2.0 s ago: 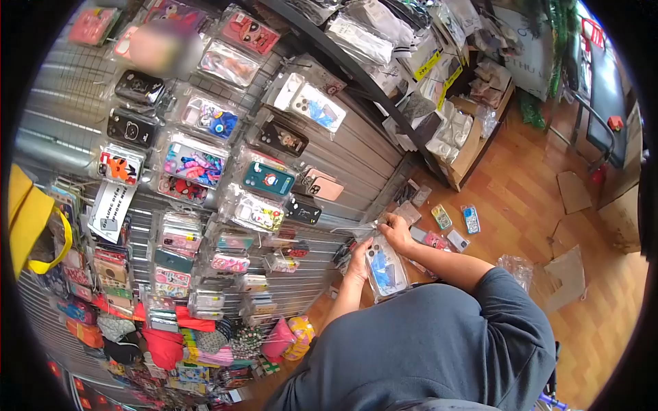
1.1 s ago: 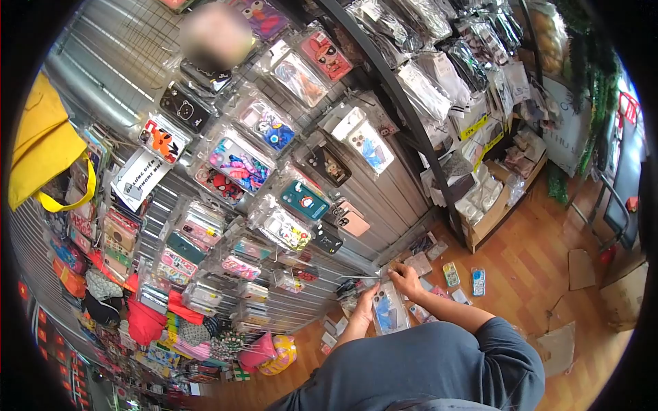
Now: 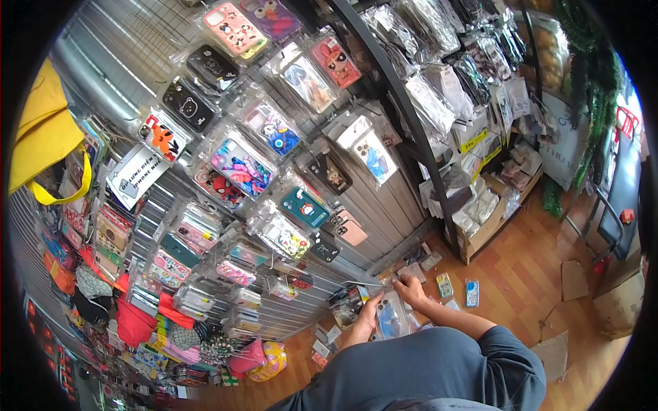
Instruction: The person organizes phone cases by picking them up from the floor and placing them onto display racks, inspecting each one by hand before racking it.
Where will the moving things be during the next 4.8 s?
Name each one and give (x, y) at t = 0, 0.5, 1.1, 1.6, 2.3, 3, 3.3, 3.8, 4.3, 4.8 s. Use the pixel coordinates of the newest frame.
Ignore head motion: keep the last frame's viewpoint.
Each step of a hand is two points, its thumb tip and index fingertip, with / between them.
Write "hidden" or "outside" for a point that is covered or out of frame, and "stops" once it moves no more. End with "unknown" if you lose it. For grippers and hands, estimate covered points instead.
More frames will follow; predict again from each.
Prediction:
bunch of blue-patterned phone cases: (391, 317) (391, 317) (390, 312) (387, 315) (378, 321) (367, 331) (345, 345) (330, 369) (319, 364) (332, 361)
metal display hook: (367, 285) (368, 286) (369, 283) (365, 288) (357, 297) (331, 314) (318, 341) (297, 382) (286, 373) (295, 366)
left hand: (380, 292)/(388, 293) (381, 294)/(389, 296) (384, 293)/(386, 293) (378, 296)/(380, 293) (366, 302)/(374, 303) (348, 316)/(356, 316) (330, 337)/(339, 334) (309, 367)/(316, 359) (304, 361)/(308, 355) (306, 358)/(309, 352)
right hand: (395, 280)/(401, 286) (394, 284)/(401, 287) (394, 283)/(401, 285) (390, 285)/(396, 289) (377, 293)/(383, 295) (262, 170)/(253, 154) (195, 123)/(183, 107) (194, 88)/(185, 79) (203, 89)/(188, 80) (190, 121)/(185, 109)

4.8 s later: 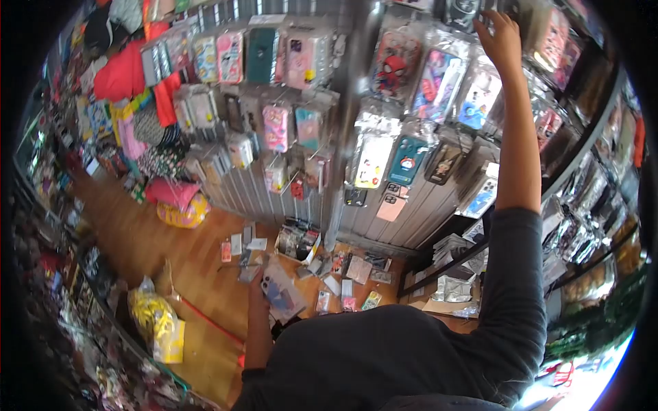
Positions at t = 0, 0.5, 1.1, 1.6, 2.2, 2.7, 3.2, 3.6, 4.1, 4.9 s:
bunch of blue-patterned phone cases: (281, 293) (291, 274) (235, 257) (224, 243) (234, 222) (262, 243) (260, 235) (253, 261) (254, 268) (264, 263)
metal display hook: (241, 266) (268, 239) (233, 222) (218, 227) (245, 221) (268, 231) (270, 233) (262, 255) (262, 266) (268, 265)
left hand: (259, 269)/(266, 266) (271, 245)/(271, 241) (240, 236)/(237, 231) (233, 257)/(232, 248) (262, 322)/(262, 320) (255, 323)/(253, 326) (207, 273)/(210, 279) (230, 336)/(227, 335) (252, 319)/(253, 318) (237, 295)/(238, 294)
right hand: (476, 19)/(483, 10) (300, 242)/(296, 227) (233, 227)/(236, 220) (226, 226)/(227, 224) (258, 215)/(257, 213) (280, 232)/(278, 230) (278, 232)/(277, 232) (267, 248)/(266, 250) (267, 260)/(266, 261) (273, 265)/(273, 265)

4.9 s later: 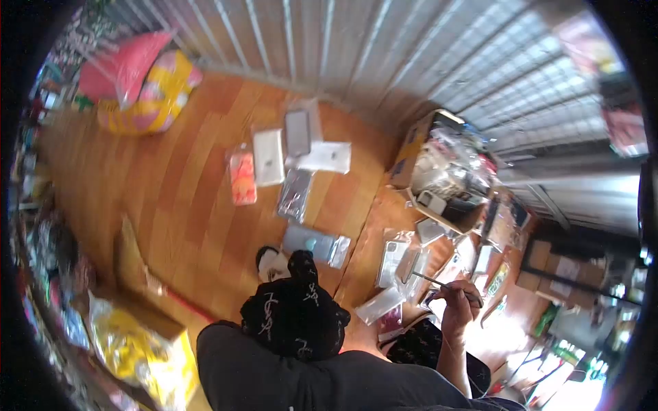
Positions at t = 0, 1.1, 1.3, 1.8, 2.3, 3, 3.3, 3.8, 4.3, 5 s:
bunch of blue-patterned phone cases: (412, 270) (461, 370) (481, 357) (494, 372) (508, 379) (404, 277) (393, 264) (357, 269) (380, 279) (408, 294)
metal display hook: (432, 281) (509, 358) (520, 343) (540, 351) (544, 367) (267, 169) (226, 150) (170, 157) (195, 156) (284, 166)
right hand: (462, 293)/(455, 287) (525, 362)/(526, 354) (536, 345)/(535, 336) (548, 354)/(549, 344) (542, 376)/(549, 369) unknown

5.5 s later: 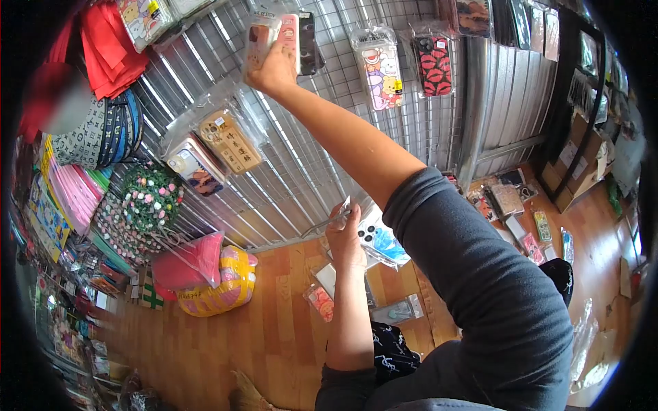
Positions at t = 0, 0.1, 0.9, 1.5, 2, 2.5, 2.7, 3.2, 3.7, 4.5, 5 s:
bunch of blue-patterned phone cases: (382, 237) (382, 237) (386, 236) (383, 239) (385, 239) (389, 239) (387, 239) (381, 242) (349, 241) (413, 272) (441, 318)
metal display hook: (328, 221) (329, 221) (329, 221) (326, 221) (332, 220) (333, 219) (333, 217) (336, 215) (282, 222) (381, 227) (433, 280)
bunch of yellow cartoon phone cases: (268, 43) (271, 43) (291, 46) (285, 51) (287, 52) (290, 49) (291, 49) (294, 46) (290, 49) (283, 53) (283, 53)
left hand: (356, 206)/(350, 200) (357, 205)/(350, 199) (353, 207)/(350, 202) (351, 210)/(347, 203) (354, 208)/(349, 202) (356, 208)/(350, 202) (355, 207)/(350, 202) (354, 209)/(349, 203) (310, 214)/(312, 211) (391, 227)/(381, 217) (446, 287)/(438, 285)
right hand: (254, 74)/(277, 50) (255, 74)/(277, 50) (295, 49)/(302, 47) (293, 62)/(295, 60) (297, 62)/(295, 60) (300, 60)/(299, 59) (301, 60)/(300, 59) (299, 60)/(302, 58) (329, 107)/(332, 101) (409, 252)/(407, 232) (438, 295)/(432, 290)

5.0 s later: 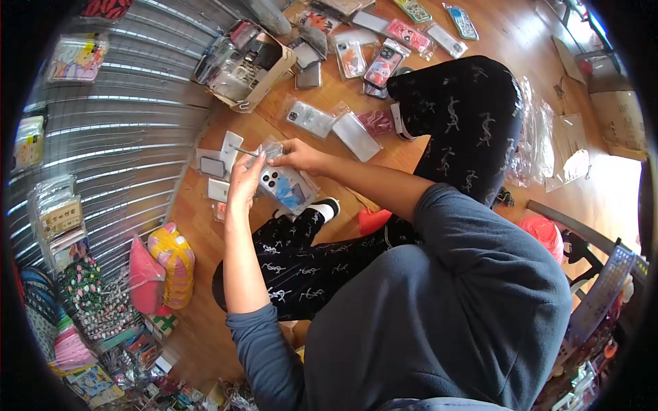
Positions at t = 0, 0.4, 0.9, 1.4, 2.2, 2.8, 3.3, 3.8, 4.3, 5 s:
bunch of blue-patterned phone cases: (287, 186) (306, 173) (321, 166) (321, 106) (312, 89) (313, 96) (307, 98) stops
metal display hook: (252, 153) (277, 137) (314, 110) (322, 90) (335, 58) hidden hidden hidden hidden hidden
orange flower phone case: (350, 57) (350, 57) (350, 57) (350, 57) (350, 57) (350, 54) (344, 43) (164, 76) (156, 121) (171, 125)
left hand: (266, 153)/(265, 151) (279, 134)/(266, 120) (281, 124)/(275, 107) (286, 124)/(280, 105) (282, 135)/(275, 109) (278, 127)/(272, 105) (245, 110)/(235, 87) (126, 104)/(130, 97) (119, 121)/(125, 117) (136, 122)/(136, 118)
right hand: (269, 163)/(265, 158) (297, 129)/(295, 128) (321, 118)/(321, 121) (329, 84)/(322, 84) (345, 56)/(360, 58) (350, 68)/(366, 62) (340, 48)/(346, 48) (186, 86)/(182, 78) (179, 126)/(176, 118) (203, 138)/(203, 133)

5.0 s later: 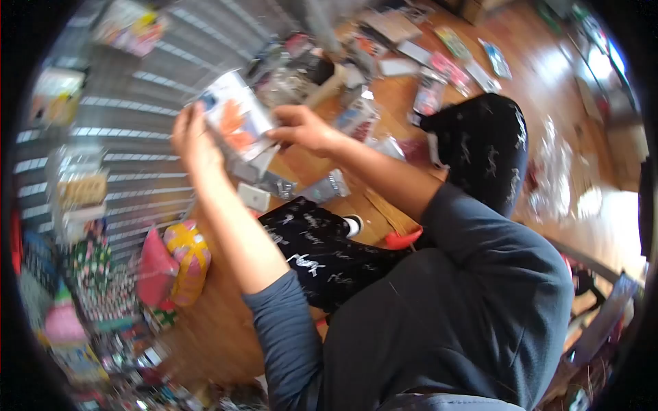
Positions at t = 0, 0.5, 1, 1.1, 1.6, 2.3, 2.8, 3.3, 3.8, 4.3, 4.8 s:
orange flower phone case: (236, 117) (291, 95) (278, 110) (283, 118) (330, 183) (312, 154) stops
white phone case with yellow calligraphy label: (389, 150) (389, 150) (389, 150) (389, 150) (389, 150) (386, 151) (368, 141) (352, 135) (348, 131) (334, 143) (287, 134)
left hand: (198, 105)/(199, 102) (260, 93)/(253, 91) (285, 101)/(280, 94) (273, 103)/(269, 96) (234, 120)/(229, 112) (226, 147)/(222, 133) (282, 130)/(272, 116) (314, 136)/(303, 124) (322, 139)/(312, 131) (317, 143)/(313, 141) (275, 129)/(276, 126)
right hand: (268, 136)/(267, 132) (314, 117)/(310, 114) (308, 129)/(306, 126) (309, 133)/(307, 130) (343, 189)/(344, 186) (386, 172)/(395, 150) (379, 139)/(369, 138) (368, 134)/(355, 132) (365, 130)/(352, 127) (350, 141)/(335, 137) (336, 159)/(328, 167)

